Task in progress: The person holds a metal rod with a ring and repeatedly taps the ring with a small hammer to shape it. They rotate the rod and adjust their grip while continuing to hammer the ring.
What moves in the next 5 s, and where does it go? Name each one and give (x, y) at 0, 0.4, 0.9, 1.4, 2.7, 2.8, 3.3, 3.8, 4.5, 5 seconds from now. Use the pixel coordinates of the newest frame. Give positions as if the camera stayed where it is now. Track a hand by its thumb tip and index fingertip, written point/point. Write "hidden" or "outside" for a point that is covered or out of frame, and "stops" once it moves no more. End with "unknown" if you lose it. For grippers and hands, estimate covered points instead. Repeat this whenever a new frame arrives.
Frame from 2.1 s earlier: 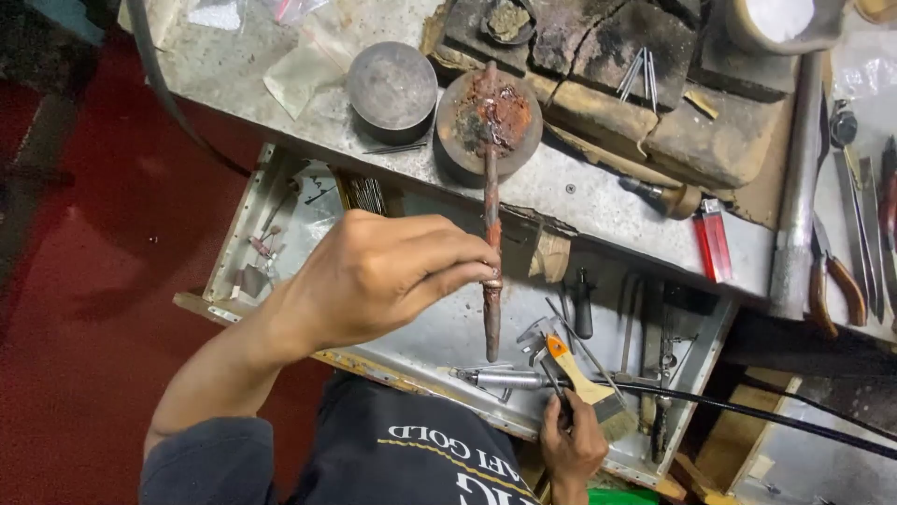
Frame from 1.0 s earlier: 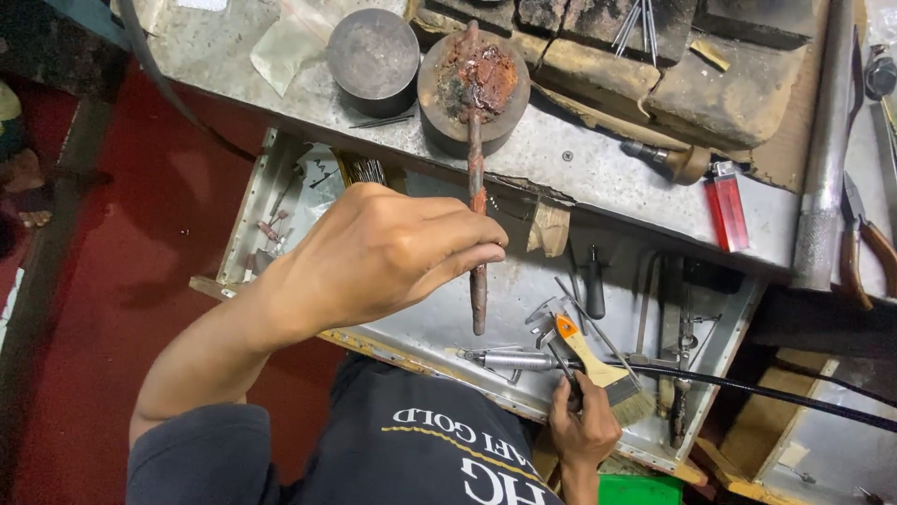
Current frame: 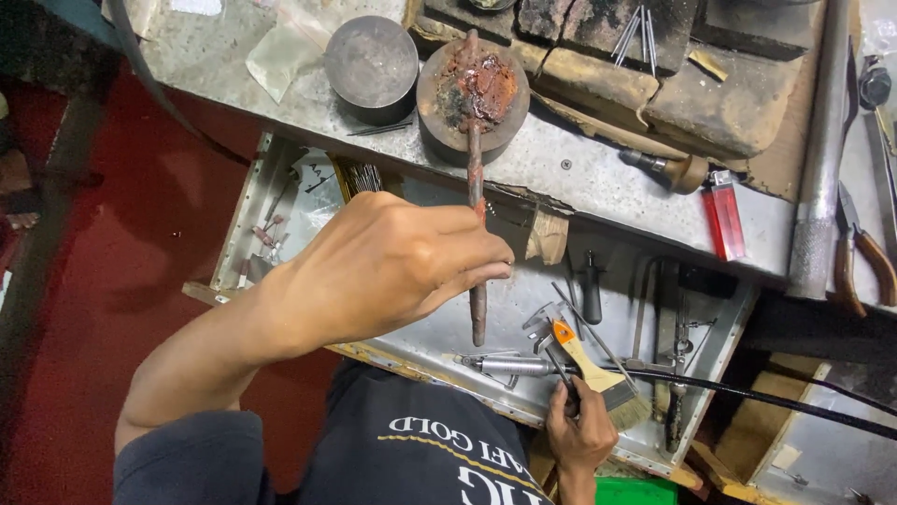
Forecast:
small steel hammer: (561, 372) (561, 372) (561, 374) (561, 373) (624, 442) (628, 439) (649, 417) (669, 407) (648, 404) (646, 396)
thin steel punch: hidden hidden hidden hidden (357, 205) (368, 201) (380, 256) (389, 201) (410, 220) (442, 284)
left hand: (505, 271)/(493, 259) (479, 252)/(491, 244) (469, 298)/(485, 269) (398, 182)/(379, 165) (359, 210)/(368, 192) (370, 211)/(378, 192) (402, 261)/(415, 221) (402, 213)/(412, 192) (416, 258)/(420, 221) (446, 279)/(452, 273)
right hand: (563, 383)/(574, 379) (563, 383)/(574, 378) (562, 382)/(573, 379) (563, 384)/(573, 379) (625, 393)/(635, 448) (637, 393)/(632, 439) (630, 420)/(616, 411) (643, 408)/(635, 403) (629, 406)/(621, 398) (626, 401)/(617, 393)

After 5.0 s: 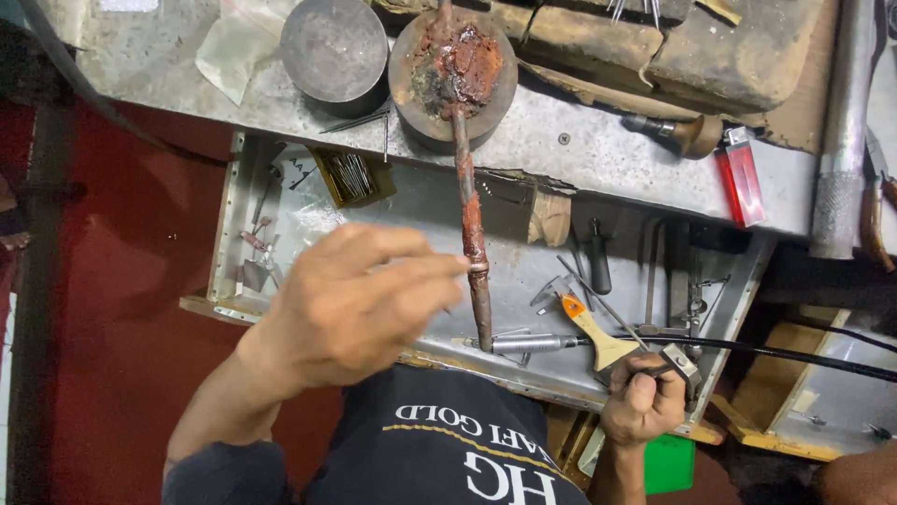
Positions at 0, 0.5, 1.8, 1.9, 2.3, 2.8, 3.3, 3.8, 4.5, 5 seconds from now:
small steel hammer: (664, 368) (660, 354) (636, 350) (636, 349) (640, 342) (653, 256) (595, 198) (586, 211) (598, 210) (610, 280)
thin steel punch: (443, 303) (467, 232) (483, 227) (483, 230) (506, 246) (498, 216) (500, 212) (498, 217) (497, 225) (511, 251)
left hand: (446, 297)/(452, 289) (473, 249)/(485, 229) (485, 245)/(492, 233) (484, 249)/(494, 236) (503, 268)/(504, 244) (505, 237)/(504, 229) (508, 232)/(494, 231) (508, 238)/(489, 225) (506, 243)/(485, 237) (515, 264)/(497, 252)
right hand: (644, 375)/(634, 366) (652, 359)/(642, 359) (633, 356)/(628, 342) (631, 356)/(629, 340) (638, 345)/(635, 333) (683, 287)/(691, 264) (662, 225)/(653, 200) (646, 240)/(644, 210) (658, 247)/(648, 218) (665, 305)/(671, 273)

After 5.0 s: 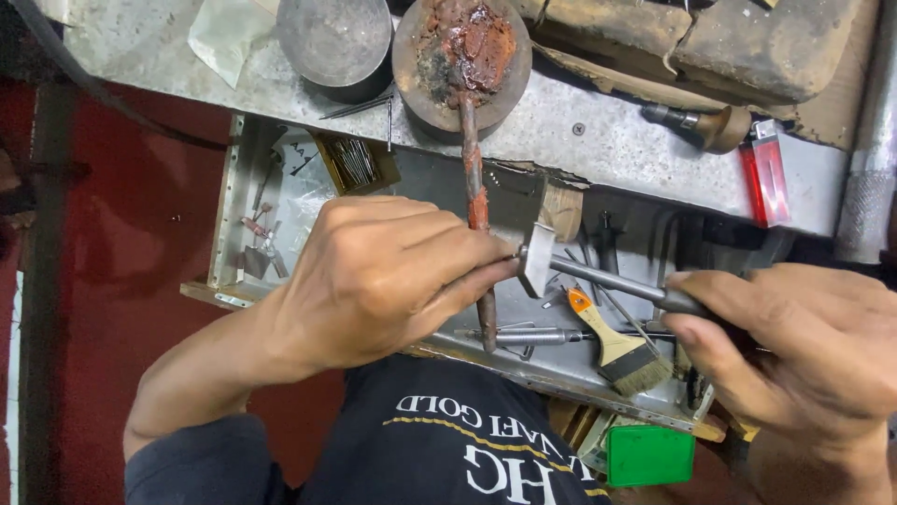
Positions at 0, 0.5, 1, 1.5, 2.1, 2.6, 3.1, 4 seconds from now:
small steel hammer: (619, 283) (635, 283) (651, 305) (660, 331) (621, 310) (674, 345) (630, 312) (618, 313)
thin steel punch: (516, 252) (509, 263) (513, 269) (516, 273) (516, 275) (513, 272) (358, 224) (292, 254)
left hand: (519, 267)/(500, 254) (510, 270)/(497, 255) (497, 255)/(509, 251) (498, 253)/(505, 259) (498, 248)/(494, 263) (502, 268)/(501, 256) (365, 228)/(378, 220) (293, 249)/(299, 244)
right hand: (677, 313)/(685, 278) (689, 315)/(695, 276) (708, 352)/(707, 289) (716, 374)/(714, 309) (677, 350)/(682, 305) (722, 381)/(729, 324) (643, 344)/(651, 342) (616, 318)/(614, 310)

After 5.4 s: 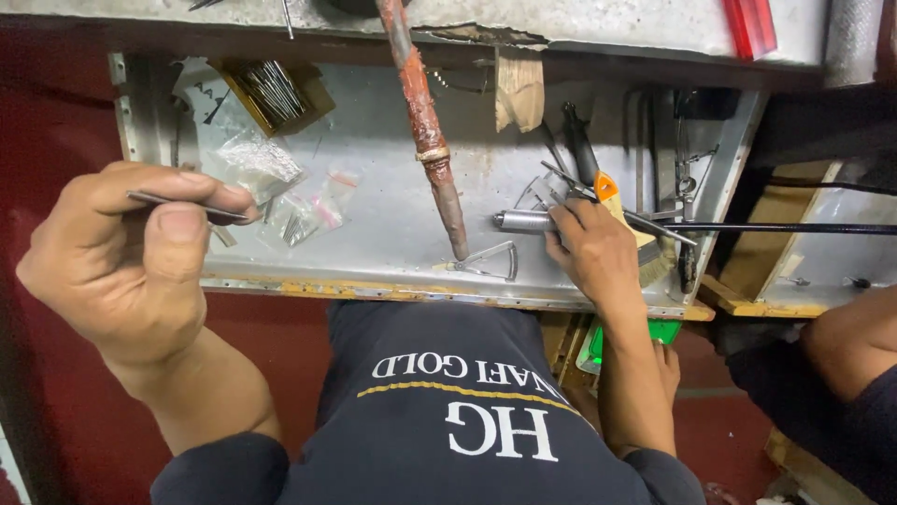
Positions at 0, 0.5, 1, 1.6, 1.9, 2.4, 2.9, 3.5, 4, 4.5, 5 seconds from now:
metal-lined workbench drawer: (413, 196) (413, 196) (415, 189) (419, 183) (420, 171) (408, 172) stops
yellow plastic box of burr bits: (273, 95) (273, 95) (273, 95) (273, 95) (273, 95) (273, 95) (273, 95) (248, 80) stops
left hand: (189, 193)/(193, 186) (193, 190)/(198, 184) (375, 264)/(388, 264) (406, 284)/(399, 293) (405, 283)/(397, 293) (356, 239)/(364, 235) (287, 172)/(271, 154) (234, 128)/(231, 117) (239, 132)/(229, 129) (252, 143)/(247, 141) (256, 143)/(248, 139)
right hand: (552, 227)/(556, 209) (546, 236)/(558, 213) (521, 287)/(522, 289) (509, 291)/(511, 289) (509, 292)/(512, 290) (526, 259)/(526, 258) (553, 235)/(555, 228) (554, 224)/(558, 214) (529, 212)/(531, 206) (476, 200)/(466, 184) (472, 197)/(473, 187)

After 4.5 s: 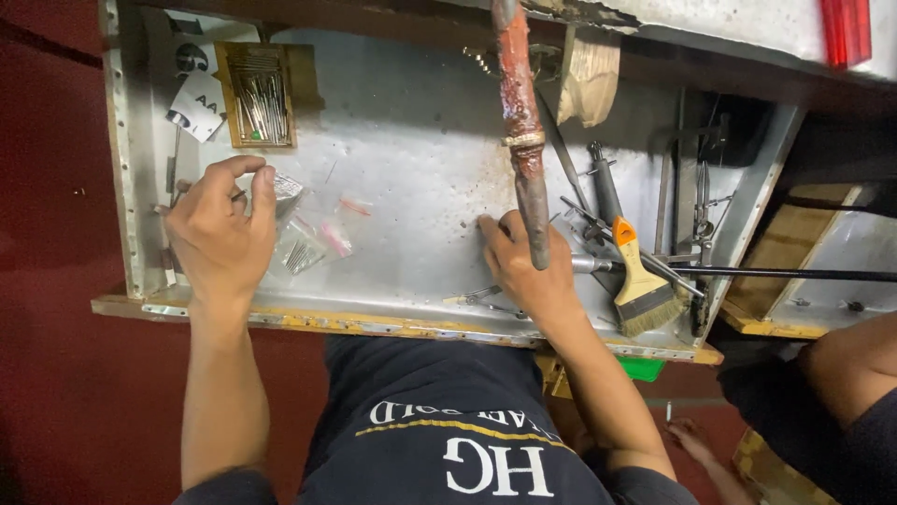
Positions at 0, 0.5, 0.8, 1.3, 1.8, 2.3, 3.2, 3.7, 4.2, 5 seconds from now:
left hand: (261, 167)/(254, 163) (265, 167)/(256, 162) (272, 168)/(263, 165) (273, 172)/(266, 170) (278, 171)/(271, 167) (270, 174)/(264, 170) (295, 183)/(291, 174) (311, 201)/(302, 183) (312, 200)/(303, 181) (436, 214)/(451, 195)
right hand: (495, 235)/(486, 219) (494, 233)/(495, 224) (506, 238)/(514, 235) (485, 214)/(488, 222) (497, 229)/(501, 228) (488, 225)/(497, 225) (629, 218)/(630, 211) outside outside (484, 266)/(491, 232)

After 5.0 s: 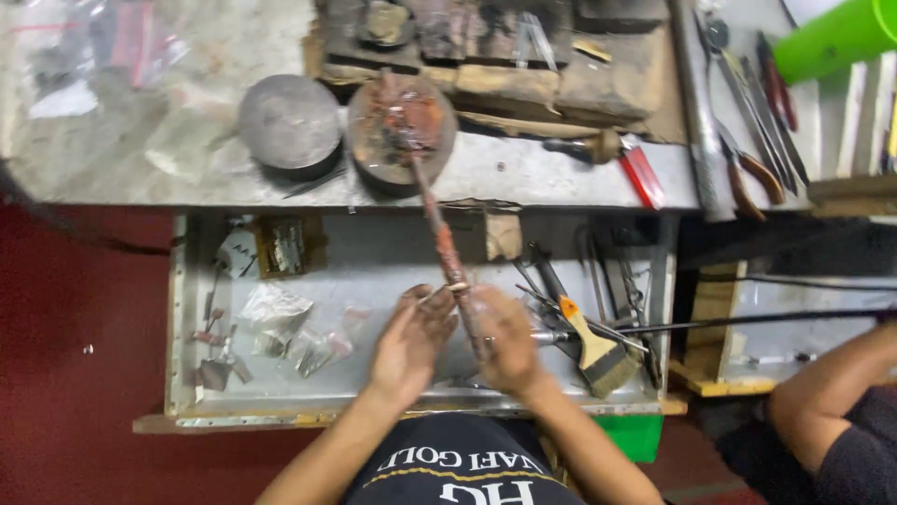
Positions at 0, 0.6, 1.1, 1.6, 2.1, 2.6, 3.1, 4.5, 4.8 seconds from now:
thin steel punch: (440, 292) (377, 286) (298, 280) (248, 288) (195, 297) (207, 303) (194, 314) (283, 173) (257, 178)
paintbrush with orange-tipped handle: (594, 346) (593, 328) (594, 345) (583, 349) (617, 348) (617, 348) (617, 348) (566, 348) (567, 347)
long thin metal file: (582, 317) (582, 317) (582, 317) (581, 316) (674, 289) (674, 289) (587, 303) (573, 314) (573, 314)
left hand: (418, 305)/(427, 289) (338, 303)/(348, 302) (275, 280)/(283, 271) (273, 224)/(287, 212) (175, 304)/(186, 280) (185, 310)/(182, 285) (167, 318)/(175, 295) (255, 175)/(279, 161) (246, 178)/(260, 157)
right hand: (459, 339)/(461, 311) (583, 307)/(593, 301) (581, 371)/(618, 344) (621, 356)/(628, 354) (653, 299)/(653, 287) (601, 279)/(617, 280) (590, 323)/(592, 312) (582, 350)/(584, 337) (583, 354)/(585, 343)

